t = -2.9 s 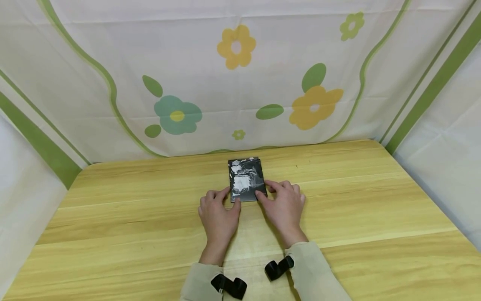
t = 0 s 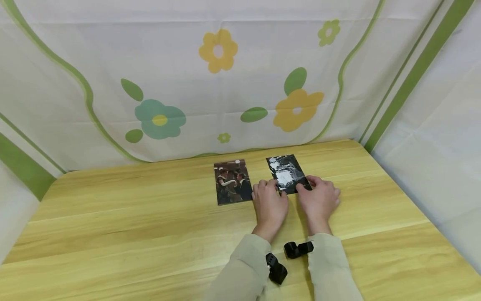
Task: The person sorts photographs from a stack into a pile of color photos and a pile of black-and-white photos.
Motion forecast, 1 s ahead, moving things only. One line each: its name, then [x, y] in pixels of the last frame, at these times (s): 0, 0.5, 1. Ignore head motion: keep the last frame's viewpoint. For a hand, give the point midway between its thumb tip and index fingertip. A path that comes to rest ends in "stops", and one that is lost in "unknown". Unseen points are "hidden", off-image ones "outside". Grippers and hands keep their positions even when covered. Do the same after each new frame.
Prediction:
left hand: [282, 188] [282, 188] [268, 185]
right hand: [307, 181] [304, 176] [288, 172]

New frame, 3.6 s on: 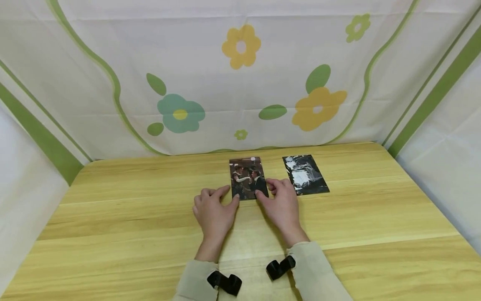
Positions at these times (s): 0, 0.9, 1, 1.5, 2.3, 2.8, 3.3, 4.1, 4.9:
brown color photo of two people facing each other: [248, 178] [248, 179] [249, 179] [249, 179] [248, 178] [248, 177] [247, 174] [242, 171] [197, 177]
left hand: [232, 193] [233, 194] [233, 194] [233, 194] [234, 194] [232, 193] [232, 191] [225, 186] [176, 192]
right hand: [261, 187] [261, 188] [261, 188] [261, 188] [261, 187] [260, 186] [260, 184] [256, 182] [211, 189]

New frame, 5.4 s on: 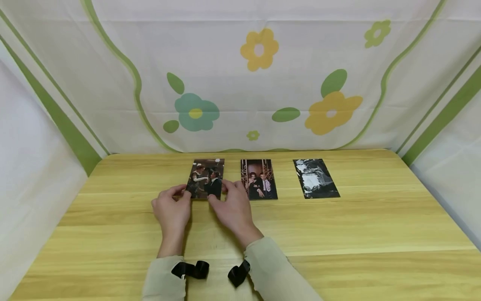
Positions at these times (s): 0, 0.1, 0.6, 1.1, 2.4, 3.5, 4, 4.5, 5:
reddish color photo of two seated people: [259, 179] [259, 179] [259, 179] [259, 179] [259, 179] [259, 179] [268, 175] [266, 174] [264, 171]
left hand: [184, 190] [185, 191] [187, 193] [186, 194] [236, 191] [240, 195] stops
right hand: [215, 189] [215, 190] [213, 193] [211, 192] [269, 183] [276, 185] [270, 188] stops

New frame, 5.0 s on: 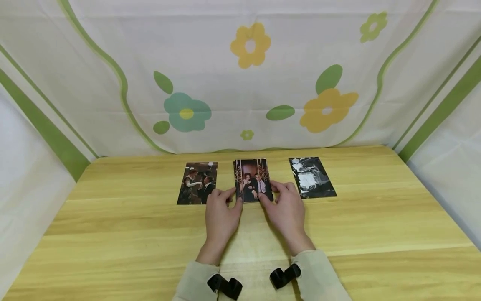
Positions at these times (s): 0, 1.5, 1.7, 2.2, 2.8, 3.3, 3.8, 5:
reddish color photo of two seated people: [254, 180] [253, 178] [253, 177] [252, 172] [248, 172] [235, 175] [214, 177] [198, 179]
left hand: [237, 196] [237, 195] [236, 193] [233, 187] [228, 186] [213, 188] [191, 189] [176, 193]
right hand: [265, 189] [265, 188] [265, 187] [264, 182] [262, 183] [249, 185] [227, 188] [210, 188]

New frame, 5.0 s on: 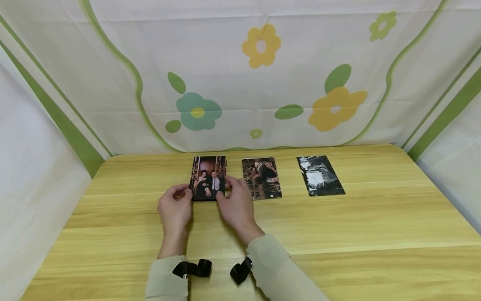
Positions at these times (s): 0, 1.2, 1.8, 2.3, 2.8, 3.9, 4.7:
left hand: [187, 190] [190, 191] [198, 187] [233, 193] [238, 194] [245, 196] [248, 194]
right hand: [220, 185] [219, 189] [229, 189] [263, 189] [275, 187] stops

